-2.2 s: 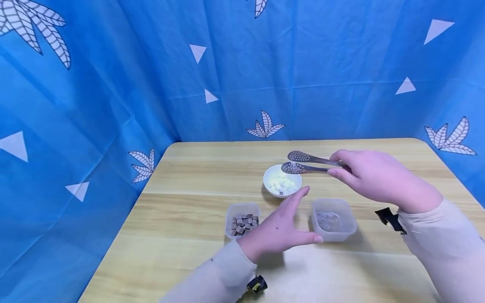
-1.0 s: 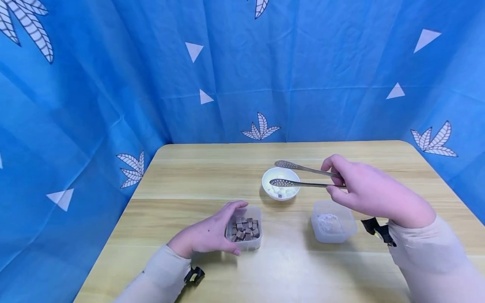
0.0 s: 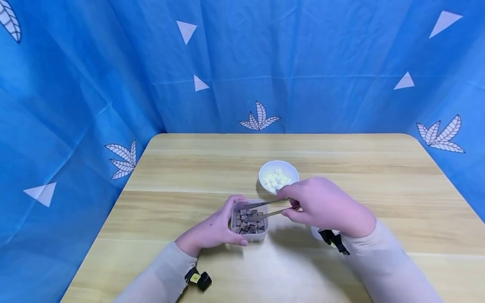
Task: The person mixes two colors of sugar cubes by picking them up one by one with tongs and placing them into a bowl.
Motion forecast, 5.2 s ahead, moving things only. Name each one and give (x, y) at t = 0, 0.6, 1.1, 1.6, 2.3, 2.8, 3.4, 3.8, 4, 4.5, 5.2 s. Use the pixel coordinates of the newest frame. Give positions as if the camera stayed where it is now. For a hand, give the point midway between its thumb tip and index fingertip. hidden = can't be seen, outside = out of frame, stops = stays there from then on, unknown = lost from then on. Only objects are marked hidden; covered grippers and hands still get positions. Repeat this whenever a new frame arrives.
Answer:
metal tongs: (268, 209) (264, 214) (265, 213) (296, 181) (298, 179) (294, 179) (270, 206) (262, 221) (261, 220) (266, 215) (288, 177)
right hand: (278, 207) (272, 213) (274, 213) (306, 183) (307, 181) (309, 182) (281, 207) (270, 221) (270, 222) (275, 217) (297, 179)

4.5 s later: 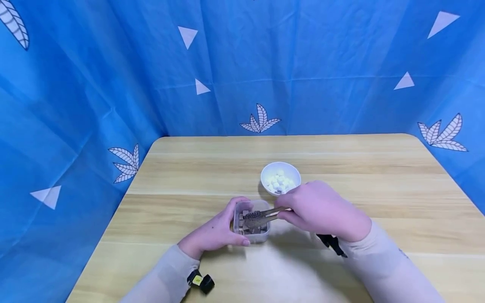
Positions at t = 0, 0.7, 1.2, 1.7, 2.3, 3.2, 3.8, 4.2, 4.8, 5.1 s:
metal tongs: (268, 215) (290, 177) (293, 175) (293, 179) (272, 207) (265, 219) (263, 223) (269, 206) (295, 174) (295, 174)
brown sugar cube: hidden hidden hidden hidden hidden hidden hidden (248, 212) (273, 177) (276, 185)
right hand: (277, 217) (298, 179) (301, 177) (302, 181) (282, 205) (272, 220) (274, 224) (278, 206) (303, 177) (305, 177)

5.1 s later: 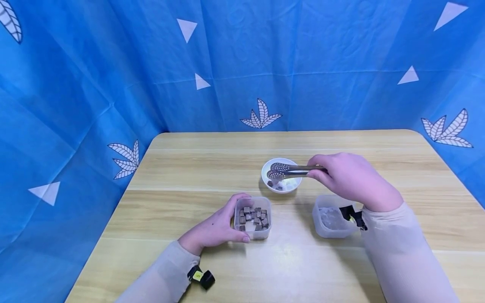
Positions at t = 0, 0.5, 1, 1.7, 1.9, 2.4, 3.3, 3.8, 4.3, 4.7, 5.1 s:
metal tongs: (296, 171) (293, 171) (273, 205) (264, 214) (264, 213) (269, 206) (306, 175) (297, 182) (270, 211) (259, 217) (264, 210)
right hand: (306, 174) (309, 175) (282, 203) (275, 217) (274, 216) (279, 209) (316, 177) (307, 185) (282, 210) (273, 208) (276, 204)

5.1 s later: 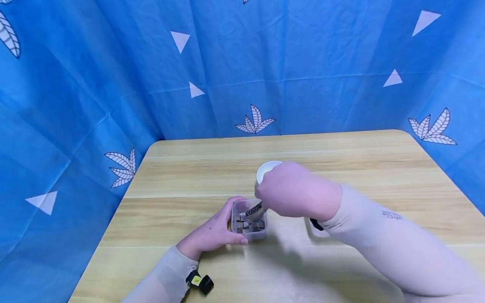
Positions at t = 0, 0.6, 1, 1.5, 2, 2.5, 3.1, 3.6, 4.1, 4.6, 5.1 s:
metal tongs: (258, 210) (280, 178) (295, 173) (298, 171) (282, 183) (264, 212) (259, 216) (270, 196) (294, 172) (301, 177) (285, 188)
brown sugar cube: hidden (258, 187) (272, 182) (280, 184) (280, 184) (280, 184) (280, 184) hidden hidden hidden hidden
brown sugar cube: hidden hidden hidden hidden hidden hidden hidden (243, 203) (266, 177) (270, 185) hidden
right hand: (270, 204) (290, 178) (304, 172) (311, 173) (294, 187) (271, 212) (267, 217) (279, 196) (302, 173) (308, 177) (292, 188)

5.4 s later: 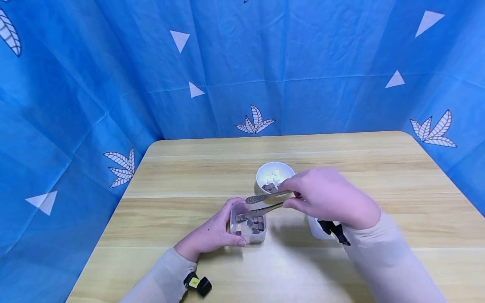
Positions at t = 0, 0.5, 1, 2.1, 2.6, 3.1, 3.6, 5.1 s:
metal tongs: (269, 202) (259, 210) (257, 210) (298, 168) (293, 174) (291, 176) (270, 204) (259, 208)
brown sugar cube: hidden hidden (239, 216) (274, 172) (269, 181) hidden hidden hidden
right hand: (278, 200) (264, 211) (262, 212) (307, 169) (299, 175) (298, 177) (279, 201) (266, 209)

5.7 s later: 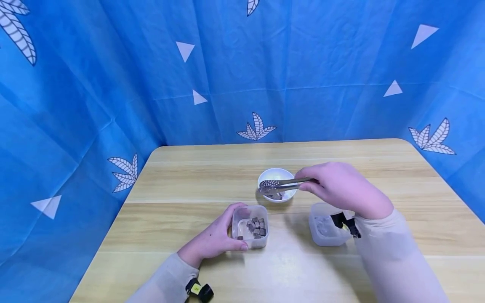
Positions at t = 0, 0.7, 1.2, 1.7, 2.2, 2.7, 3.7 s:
metal tongs: (288, 184) (292, 183) (280, 199) (265, 216) (250, 226) (259, 215) (277, 188)
brown sugar cube: hidden hidden hidden hidden hidden (246, 223) (255, 197)
right hand: (295, 186) (300, 184) (288, 200) (273, 217) (260, 227) (269, 214) (287, 190)

